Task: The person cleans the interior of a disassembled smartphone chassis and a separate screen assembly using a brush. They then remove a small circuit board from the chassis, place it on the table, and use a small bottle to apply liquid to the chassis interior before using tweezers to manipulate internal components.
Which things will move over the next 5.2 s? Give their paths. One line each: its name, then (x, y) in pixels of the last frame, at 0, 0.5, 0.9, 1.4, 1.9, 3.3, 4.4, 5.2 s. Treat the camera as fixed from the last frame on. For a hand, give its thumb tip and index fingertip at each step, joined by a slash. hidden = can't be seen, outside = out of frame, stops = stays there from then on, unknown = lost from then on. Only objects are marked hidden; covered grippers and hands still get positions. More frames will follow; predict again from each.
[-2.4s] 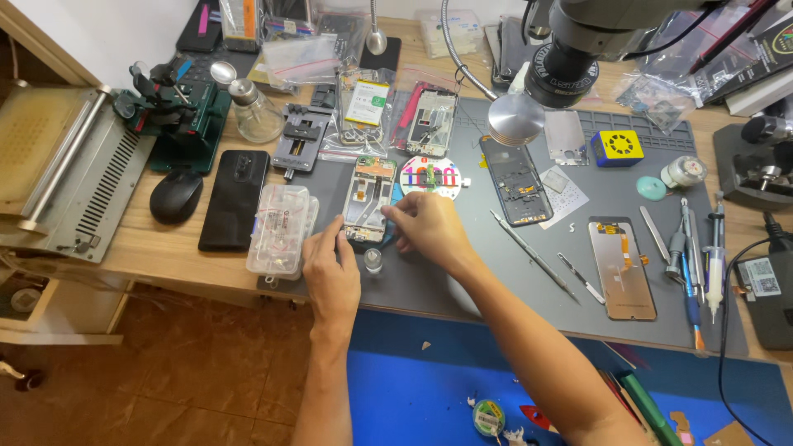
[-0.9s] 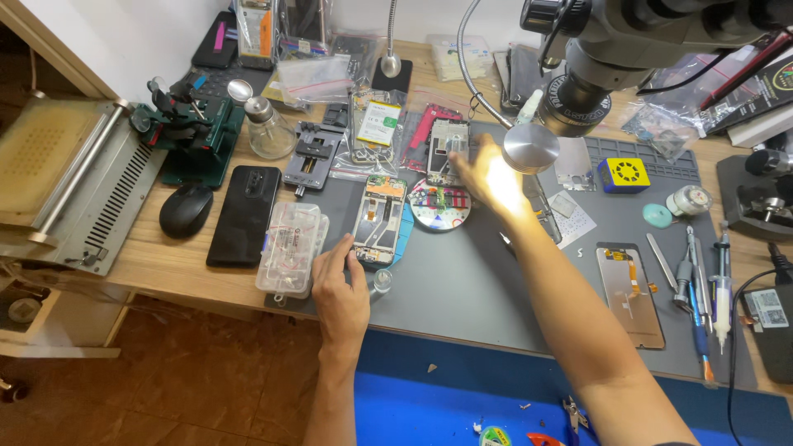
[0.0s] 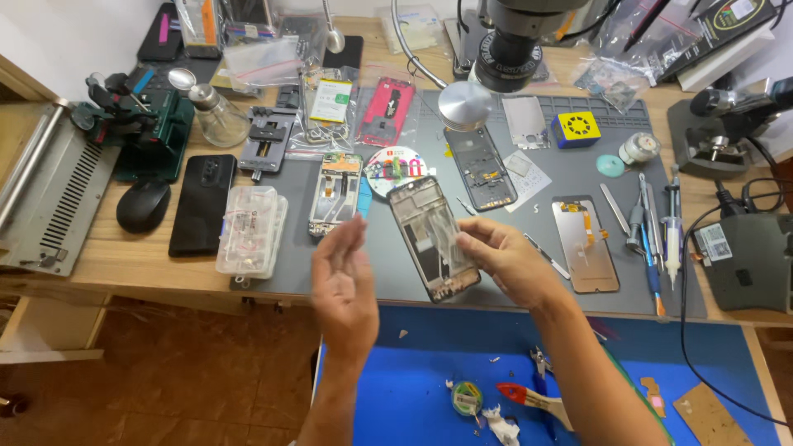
bare smartphone chassis frame: (432, 238) (428, 289) (407, 316) (365, 344) (353, 360) (414, 344) (413, 344) (406, 343)
small clear dropper bottle: (347, 253) (347, 253) (347, 253) (347, 253) (347, 253) (454, 288) (454, 289) (458, 296)
left hand: (364, 254)/(348, 223) (427, 280)/(430, 254) (404, 304)/(410, 279) (357, 334)/(362, 308) (316, 345)/(358, 311) (381, 319)/(423, 302) (380, 319)/(421, 301) (404, 330)/(407, 304)
right hand: (451, 237)/(441, 226) (527, 249)/(515, 237) (518, 229)/(511, 216) (461, 261)/(457, 246) (359, 269)/(363, 249) (460, 293)/(449, 280) (461, 295)/(448, 281) (464, 308)/(458, 285)

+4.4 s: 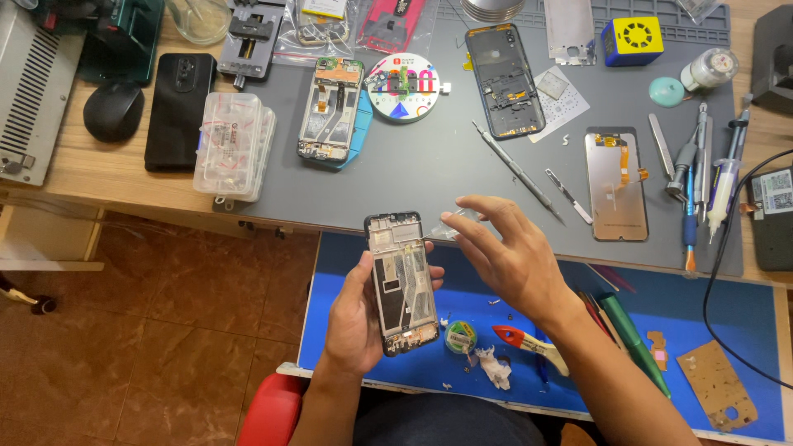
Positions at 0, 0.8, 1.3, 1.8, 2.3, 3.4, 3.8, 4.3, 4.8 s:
bare smartphone chassis frame: (401, 282) (394, 280) (392, 285) (394, 284) (415, 283) (428, 283) (433, 290) (447, 298) (445, 295)
small clear dropper bottle: (454, 225) (457, 233) (446, 180) (438, 177) stops
curved metal tweezers: (662, 145) (662, 145) (662, 145) (662, 145) (662, 145) (662, 145) (721, 126) (619, 274) (559, 302)
left hand: (368, 253)/(415, 237) (394, 266)/(401, 239) (396, 269)/(406, 247) (397, 268)/(411, 242) (418, 270)/(415, 236) (433, 271)/(423, 236) (438, 277)/(428, 238) (454, 281)/(465, 249) (449, 279)/(458, 246)
right hand: (461, 233)/(447, 216) (462, 247)/(457, 220) (443, 190)/(453, 167) (538, 183)/(531, 170) (524, 221)/(515, 211) (659, 146)/(669, 143) (762, 97)/(752, 102) (562, 274)/(594, 254) (514, 291)/(518, 280)

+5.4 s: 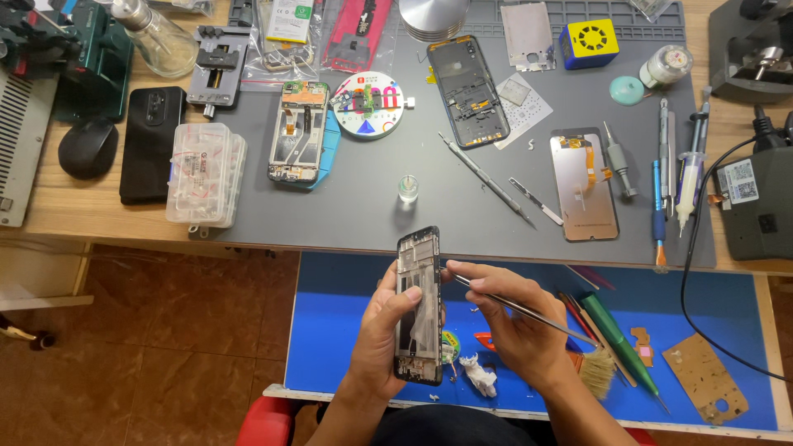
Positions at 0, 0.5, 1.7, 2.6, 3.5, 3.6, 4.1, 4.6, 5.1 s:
curved metal tweezers: (523, 310) (524, 312) (510, 266) (525, 312) (511, 317) (512, 317) (571, 283) (501, 275) (565, 273)
left hand: (419, 290)/(428, 257) (422, 292)/(431, 261) (422, 308)/(394, 265) (419, 290)/(431, 264) (415, 287)/(419, 253) (418, 288)/(420, 258) (413, 296)/(381, 253) (420, 310)/(385, 267) (420, 295)/(414, 256)
right hand: (475, 297)/(474, 287) (478, 292)/(472, 290) (459, 280)/(458, 282) (478, 305)/(471, 280) (466, 303)/(456, 287) (468, 302)/(455, 288) (523, 269)/(489, 271) (453, 284)/(453, 280) (538, 257)/(492, 249)

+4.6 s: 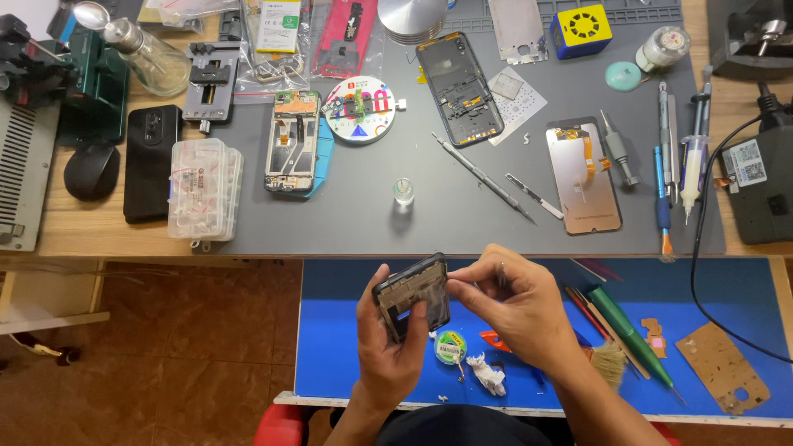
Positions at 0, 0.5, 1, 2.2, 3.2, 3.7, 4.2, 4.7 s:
bare smartphone chassis frame: (413, 299) (422, 310) (413, 305) (419, 301) (446, 305) (471, 330) (469, 269) (484, 250)
curved metal tweezers: (501, 275) (561, 272) (507, 318) (509, 321) (495, 262) (644, 302) (502, 257) (516, 245)
left hand: (421, 314)/(384, 274) (420, 300)/(413, 260) (410, 291)/(418, 262) (411, 293)/(370, 241) (462, 310)/(444, 287) (469, 363)/(461, 326) (472, 282)/(459, 262) (458, 238)/(461, 233)
right hand: (452, 287)/(452, 283) (534, 257)/(487, 250) (459, 310)/(455, 283) (459, 304)/(447, 289) (465, 257)/(449, 246) (617, 272)/(584, 254) (467, 307)/(470, 238) (465, 283)/(489, 217)

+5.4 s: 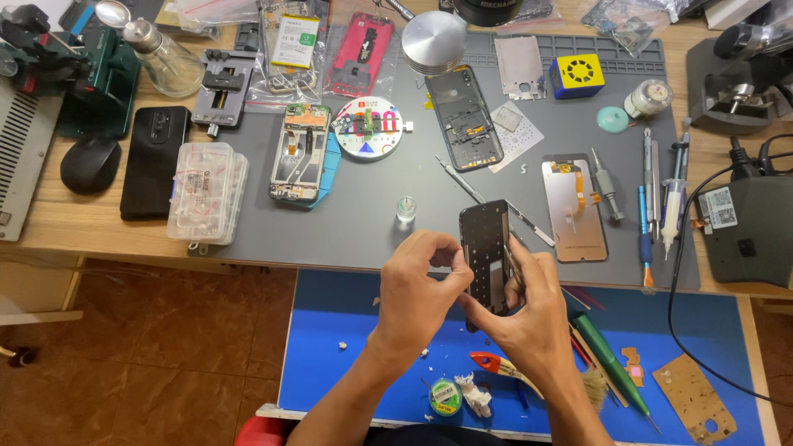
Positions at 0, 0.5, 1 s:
left hand: (457, 256)/(458, 258) (462, 256)/(464, 259) (483, 257)/(471, 242)
right hand: (464, 297)/(508, 229) (471, 303)/(489, 240) (467, 298)/(509, 229)

